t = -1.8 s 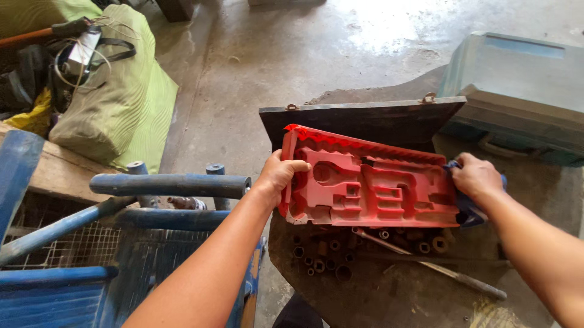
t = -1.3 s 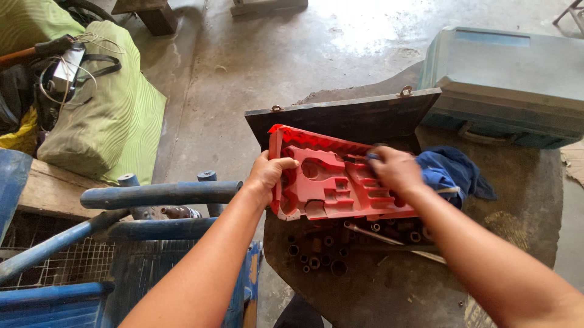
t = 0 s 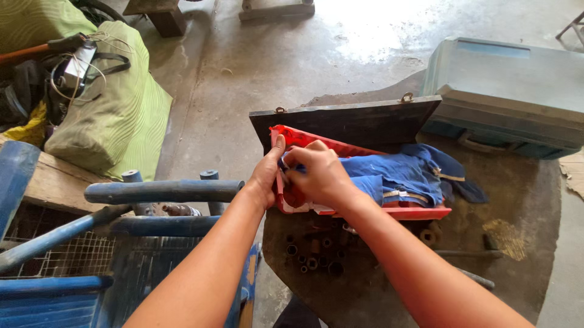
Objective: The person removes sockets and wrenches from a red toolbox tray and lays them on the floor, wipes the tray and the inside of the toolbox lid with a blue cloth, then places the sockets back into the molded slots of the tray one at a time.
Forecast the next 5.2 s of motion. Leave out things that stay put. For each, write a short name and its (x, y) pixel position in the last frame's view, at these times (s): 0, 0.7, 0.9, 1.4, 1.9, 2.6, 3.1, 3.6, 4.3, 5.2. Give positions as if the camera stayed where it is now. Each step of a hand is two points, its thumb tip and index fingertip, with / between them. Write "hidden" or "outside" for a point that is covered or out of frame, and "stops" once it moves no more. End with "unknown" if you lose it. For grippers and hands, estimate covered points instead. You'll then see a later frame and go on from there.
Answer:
red molded plastic tool tray: (358, 178) (359, 175) (357, 176) (356, 177) (356, 183) (356, 184) (355, 183) (355, 171) (465, 194) (499, 199)
blue printed cloth: (406, 176) (407, 174) (407, 174) (411, 171) (406, 174) (416, 154) (444, 172) (465, 170) stops
left hand: (279, 135)/(301, 149) (276, 130)/(306, 145) (275, 132)/(307, 141) (275, 135)/(305, 144) (297, 170)/(290, 153) (297, 176)/(289, 156) (297, 171)/(287, 157) (307, 154)/(297, 133) (331, 154)/(316, 154) (247, 128)/(264, 144)
right hand: (288, 167)/(288, 161) (294, 171)/(288, 155) (295, 156)/(291, 143) (308, 138)/(308, 124) (352, 184)/(353, 167) (347, 141)/(351, 123) (470, 193)/(468, 181) (410, 210)/(396, 238) (505, 231)/(492, 226) (391, 146)/(380, 155)

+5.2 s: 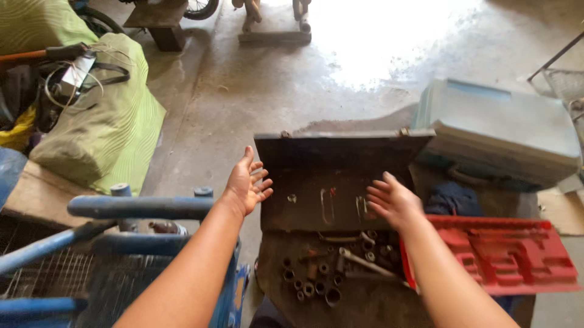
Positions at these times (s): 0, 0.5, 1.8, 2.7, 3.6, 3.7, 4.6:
black metal toolbox with hinged lid: (338, 185) (323, 170) (275, 51) (266, 70) (284, 81) (291, 87) (318, 146)
left hand: (249, 148)/(263, 164) (187, 119)/(211, 134) (176, 104)/(201, 122) (205, 91)/(214, 101) (235, 126)/(242, 145) (237, 118)/(242, 132) (289, 157)/(297, 129)
right hand: (388, 174)/(376, 182) (328, 123)/(324, 128) (340, 67)/(340, 62) (332, 79)/(331, 78) (334, 30)/(334, 35) (337, 39)/(337, 43) (330, 138)/(327, 148)

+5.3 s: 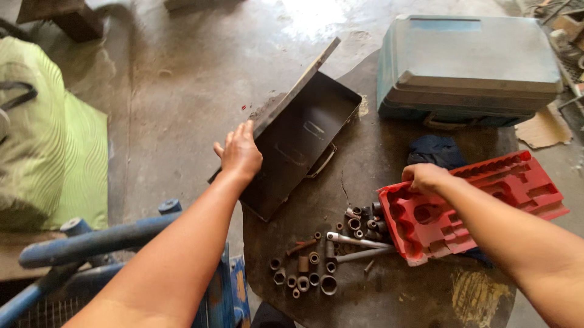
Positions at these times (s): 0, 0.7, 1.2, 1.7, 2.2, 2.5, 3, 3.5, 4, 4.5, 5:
red molded plastic tool tray: (470, 208) (406, 252) (380, 239) stops
blue printed cloth: (438, 155) (438, 155) (438, 155) (367, 141) (343, 146) (322, 148) (327, 172) (344, 154) (346, 153) (339, 143) (332, 142)
black metal toolbox with hinged lid: (292, 138) (284, 144) (285, 142) (280, 146) (284, 144) (279, 138) (280, 140) (280, 141) (281, 140) (279, 138) (274, 133)
left hand: (247, 151)/(247, 123) (221, 151)/(226, 128) (222, 150)/(229, 127) (221, 137)/(229, 123) (229, 136)/(235, 125) (222, 137)/(231, 122) (225, 133)/(232, 122) stops
right hand: (412, 194)/(404, 181) (367, 189)/(368, 181) (428, 160)/(438, 167) (350, 104)/(363, 86) (317, 104)/(327, 92) (286, 135)/(303, 127) (262, 172)/(266, 161) (373, 166)/(377, 175) (373, 154)/(377, 159) (362, 115)/(368, 111) (324, 110)/(331, 108)

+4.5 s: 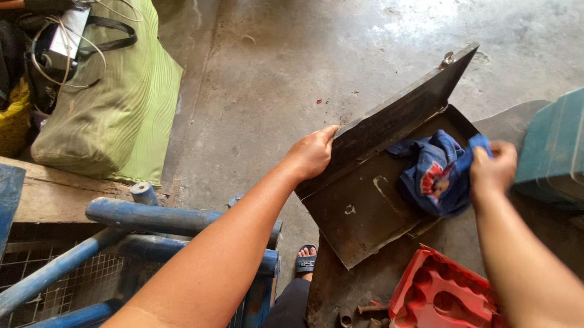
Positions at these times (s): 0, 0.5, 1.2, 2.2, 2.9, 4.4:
blue printed cloth: (436, 173) (416, 162) (419, 157) (408, 164) (405, 170) (405, 178)
left hand: (331, 139)/(336, 127) (335, 146)/(342, 131) (335, 143)/(342, 128) (331, 143)/(339, 130) (332, 144)/(340, 130) (330, 156)/(343, 136)
right hand: (480, 152)/(490, 149) (421, 124)/(430, 123) (349, 178)/(358, 173) (346, 182)/(354, 176) (378, 164)/(406, 133) (392, 188)/(417, 172)

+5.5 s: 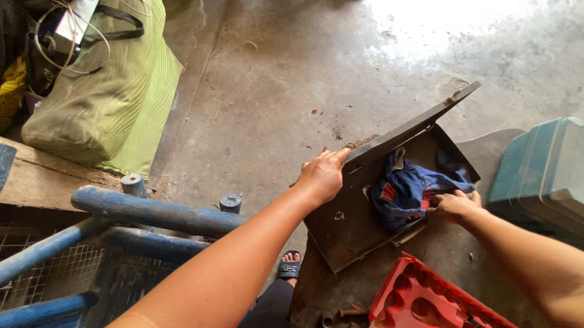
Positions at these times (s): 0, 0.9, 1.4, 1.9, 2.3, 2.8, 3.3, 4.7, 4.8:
blue printed cloth: (411, 191) (351, 210) (407, 181) (440, 165) (436, 177) (514, 249) (496, 199) (377, 73) (377, 81)
left hand: (339, 162)/(347, 150) (343, 163)/(349, 150) (344, 165)/(351, 150) (342, 161)/(348, 147) (341, 160)/(348, 147) (339, 160)/(345, 148) (345, 164)/(345, 147) (339, 174)/(347, 159) (339, 174)/(347, 157)
right hand: (428, 212)/(434, 203) (324, 234)/(310, 221) (382, 191)/(370, 171) (412, 190)/(426, 160) (425, 198)/(425, 184) (519, 261)/(529, 251) (527, 168)/(524, 172) (436, 14)/(425, 23) (432, 4)/(414, 10)

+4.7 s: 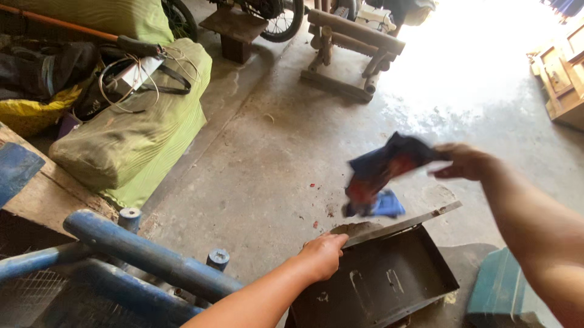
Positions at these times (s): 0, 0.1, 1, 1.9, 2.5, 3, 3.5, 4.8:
blue printed cloth: (383, 175) (383, 182) (411, 159) outside outside stops
black metal toolbox with hinged lid: (374, 269) (376, 270) (373, 274) (372, 269) (365, 265) (357, 247) (358, 238) (438, 199)
left hand: (336, 254)/(345, 241) (336, 254)/(345, 239) (333, 250)/(342, 236) (339, 237)/(342, 216) (343, 202)/(341, 197) (353, 158)/(347, 166) (332, 125)/(321, 135) (269, 178)/(260, 179)
right hand: (435, 142)/(425, 146) (432, 135)/(418, 135) (457, 114)/(444, 113) outside (371, 321)/(385, 304) (318, 238)/(327, 249) (417, 192)/(413, 198) (492, 167)/(483, 163)

